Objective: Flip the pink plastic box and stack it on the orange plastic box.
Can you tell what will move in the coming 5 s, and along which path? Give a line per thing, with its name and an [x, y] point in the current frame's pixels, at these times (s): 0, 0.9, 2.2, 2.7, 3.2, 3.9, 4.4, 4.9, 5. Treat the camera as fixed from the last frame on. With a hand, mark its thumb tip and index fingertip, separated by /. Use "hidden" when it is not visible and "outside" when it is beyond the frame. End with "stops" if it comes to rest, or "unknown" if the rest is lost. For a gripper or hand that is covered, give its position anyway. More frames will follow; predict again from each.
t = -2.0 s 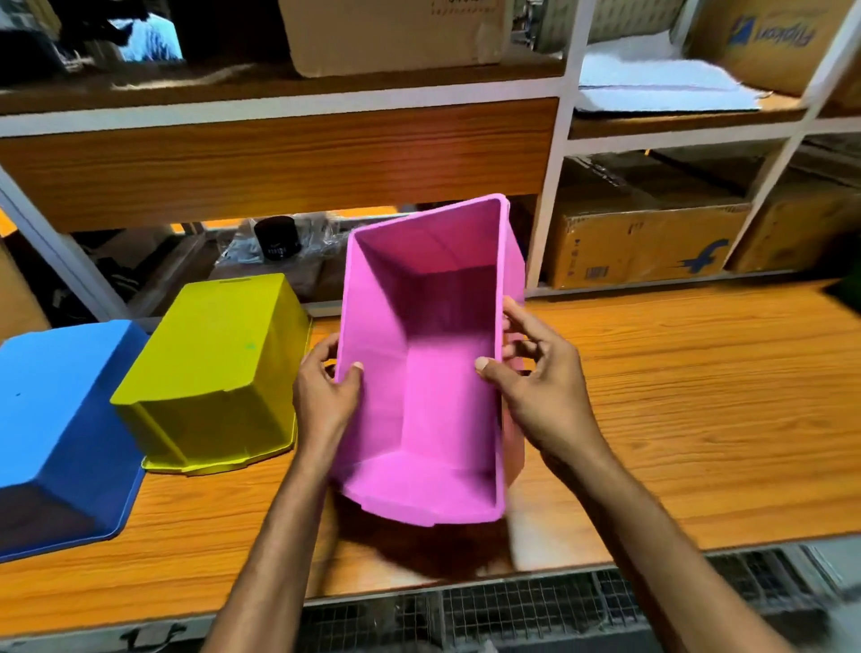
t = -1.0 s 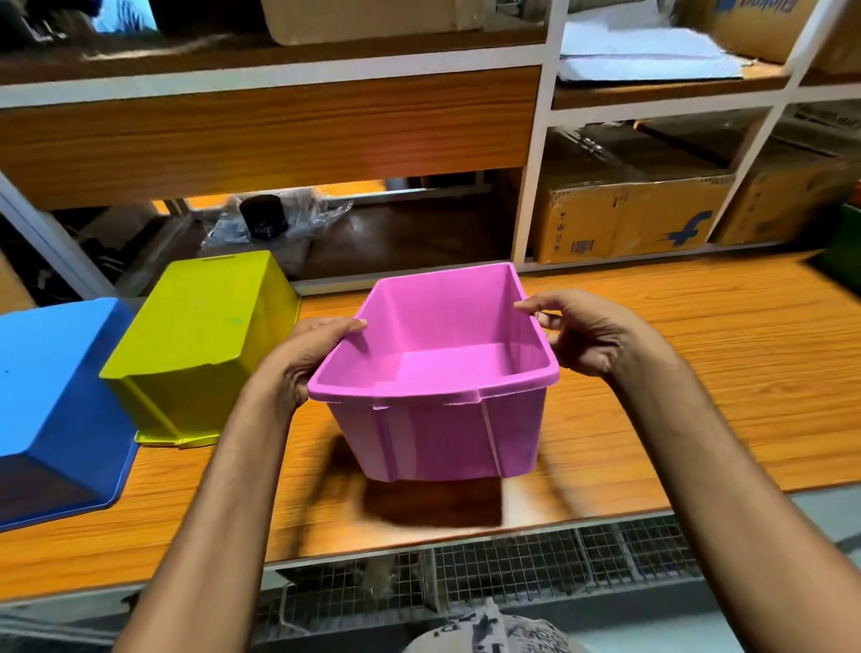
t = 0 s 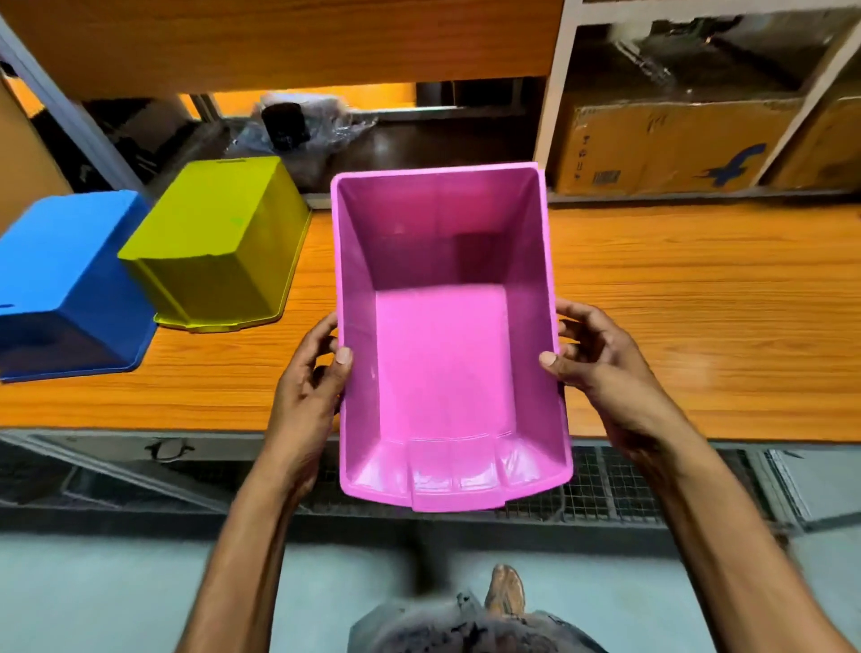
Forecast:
pink plastic box: [448, 339] outside outside outside outside outside outside outside outside
left hand: [350, 352]/[346, 313] outside outside outside outside outside outside outside outside
right hand: [542, 362]/[543, 304] outside outside outside outside outside outside outside outside

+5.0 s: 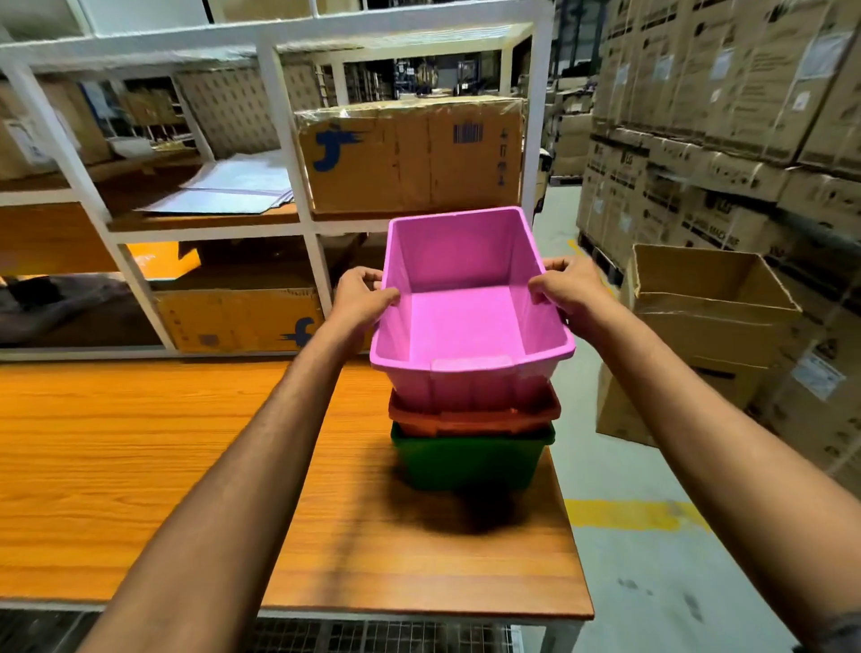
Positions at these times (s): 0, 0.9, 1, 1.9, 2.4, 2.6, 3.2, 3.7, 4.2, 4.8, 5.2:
pink plastic box: [468, 310] [473, 351] [473, 350] [472, 263] [483, 268] [463, 272] [461, 227] [471, 214] [458, 226] [470, 317] [470, 337]
left hand: [394, 299]/[390, 284] [410, 344]/[403, 335] [409, 344]/[402, 335] [395, 238]/[399, 218] [449, 162]/[452, 148] [437, 161]/[442, 131] [383, 234]/[353, 197] [384, 240]/[370, 208] [376, 228]/[367, 211] [396, 285]/[396, 282] [404, 304]/[399, 303]
right hand: [543, 305]/[526, 291] [537, 357]/[531, 346] [536, 357]/[529, 346] [552, 260]/[557, 219] [495, 162]/[490, 150] [500, 175]/[504, 153] [542, 211]/[549, 211] [551, 234]/[556, 200] [539, 250]/[544, 202] [537, 284]/[531, 271] [530, 310]/[524, 303]

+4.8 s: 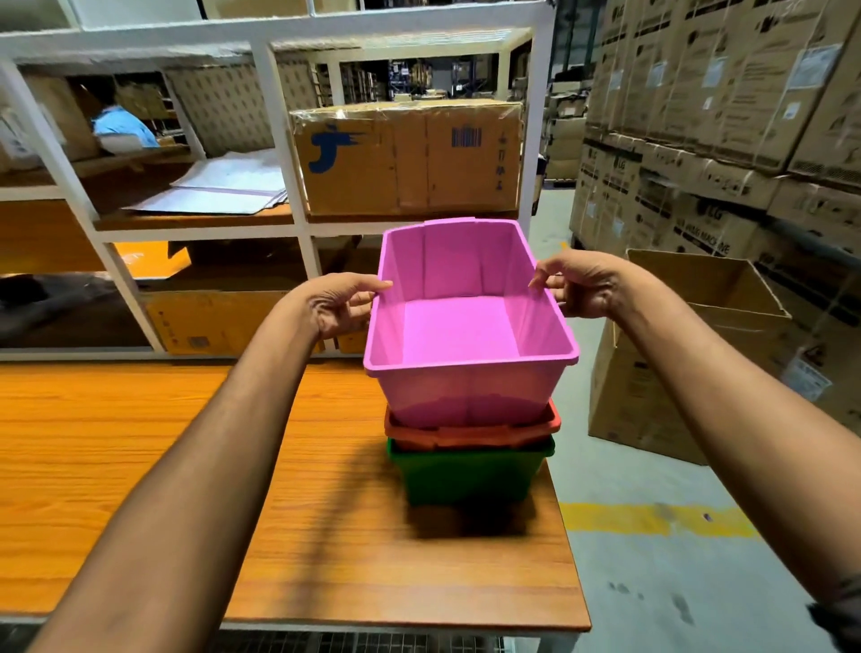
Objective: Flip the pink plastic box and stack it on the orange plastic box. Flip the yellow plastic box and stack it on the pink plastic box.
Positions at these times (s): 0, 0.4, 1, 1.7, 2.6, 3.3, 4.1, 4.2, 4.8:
pink plastic box: [467, 323] [466, 343] [467, 356] [451, 346] [451, 346] hidden hidden hidden hidden
left hand: [394, 291]/[392, 288] [401, 310]/[395, 309] [405, 337]/[400, 338] [389, 359]/[371, 333] outside outside outside outside outside
right hand: [536, 292]/[530, 278] [528, 317]/[523, 310] [523, 342]/[522, 340] [510, 364]/[509, 327] outside outside outside outside outside

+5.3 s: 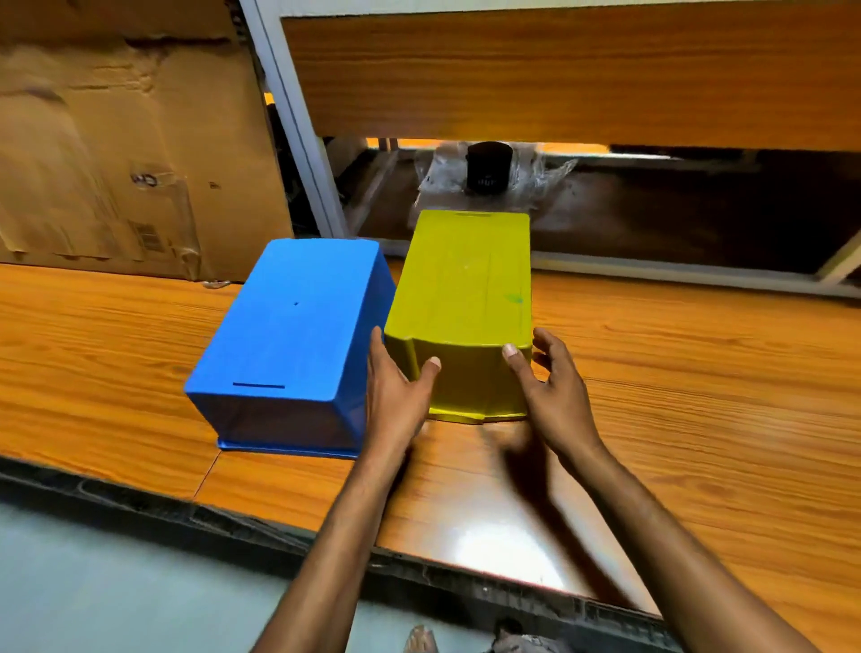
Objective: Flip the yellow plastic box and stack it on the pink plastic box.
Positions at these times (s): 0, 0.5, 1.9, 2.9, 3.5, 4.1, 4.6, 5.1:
yellow plastic box: [463, 310] [498, 297] [568, 290] [560, 373] [568, 388] [790, 554] outside hidden
left hand: [435, 361]/[375, 328] [439, 308]/[396, 256] [483, 265]/[469, 257] [485, 317]/[488, 316] [487, 318]/[495, 325] [687, 481]/[711, 421] outside unknown
right hand: [504, 349]/[527, 329] [535, 322]/[576, 262] [663, 379]/[684, 328] [676, 351]/[667, 335] [706, 359]/[699, 334] outside outside unknown

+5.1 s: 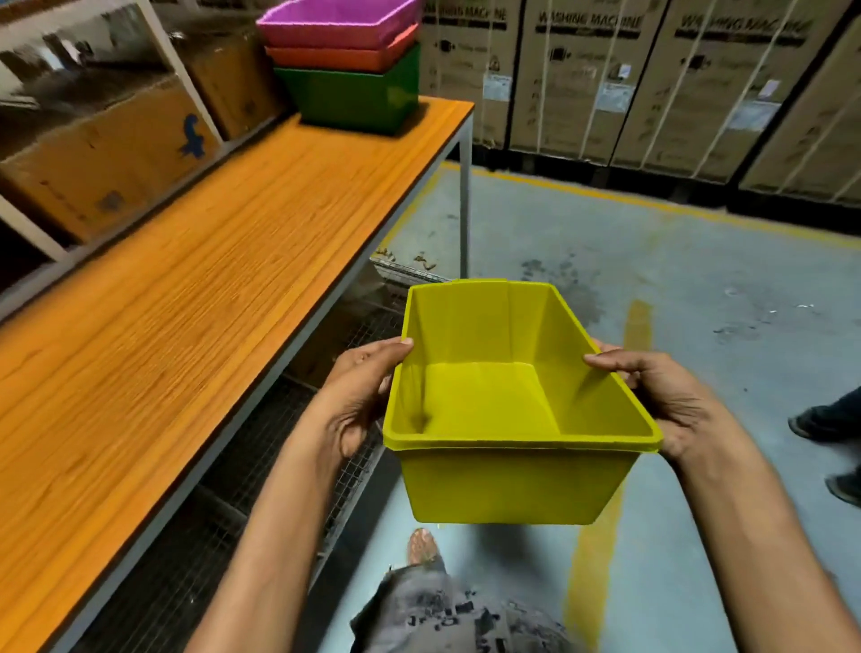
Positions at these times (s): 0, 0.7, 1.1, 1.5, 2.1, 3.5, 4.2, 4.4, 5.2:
yellow plastic box: [509, 401] [565, 205] [592, 119] [595, 40] outside outside outside outside outside
left hand: [413, 346]/[419, 345] [508, 192]/[505, 169] [554, 128]/[538, 105] [565, 59]/[542, 38] outside outside outside outside outside
right hand: [582, 360]/[560, 340] [625, 224]/[633, 200] [639, 151]/[646, 123] [637, 62]/[636, 38] outside outside outside outside outside

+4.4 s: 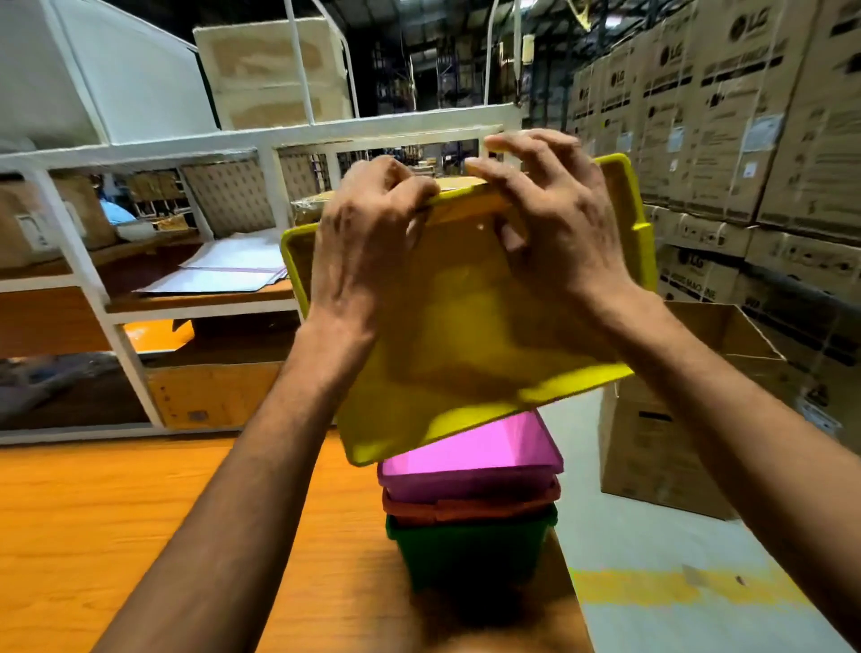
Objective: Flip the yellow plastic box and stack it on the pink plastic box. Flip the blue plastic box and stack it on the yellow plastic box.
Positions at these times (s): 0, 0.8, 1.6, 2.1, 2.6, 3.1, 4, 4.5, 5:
yellow plastic box: [471, 310] [456, 254] [456, 342] [459, 388] [462, 398] stops
left hand: [423, 205]/[420, 187] [379, 285]/[338, 255] [375, 323]/[379, 314] [385, 367]/[388, 371] [394, 375]/[396, 377] [389, 385]/[390, 381] [385, 383]/[387, 376] [380, 382]/[371, 372] [363, 505]/[343, 477]
right hand: [506, 219]/[485, 158] [559, 243]/[561, 231] [529, 314]/[515, 295] [524, 362]/[521, 355] [526, 376]/[524, 370] [529, 373]/[527, 368] [525, 373]/[525, 366] [534, 370]/[533, 354] [474, 473]/[467, 440]

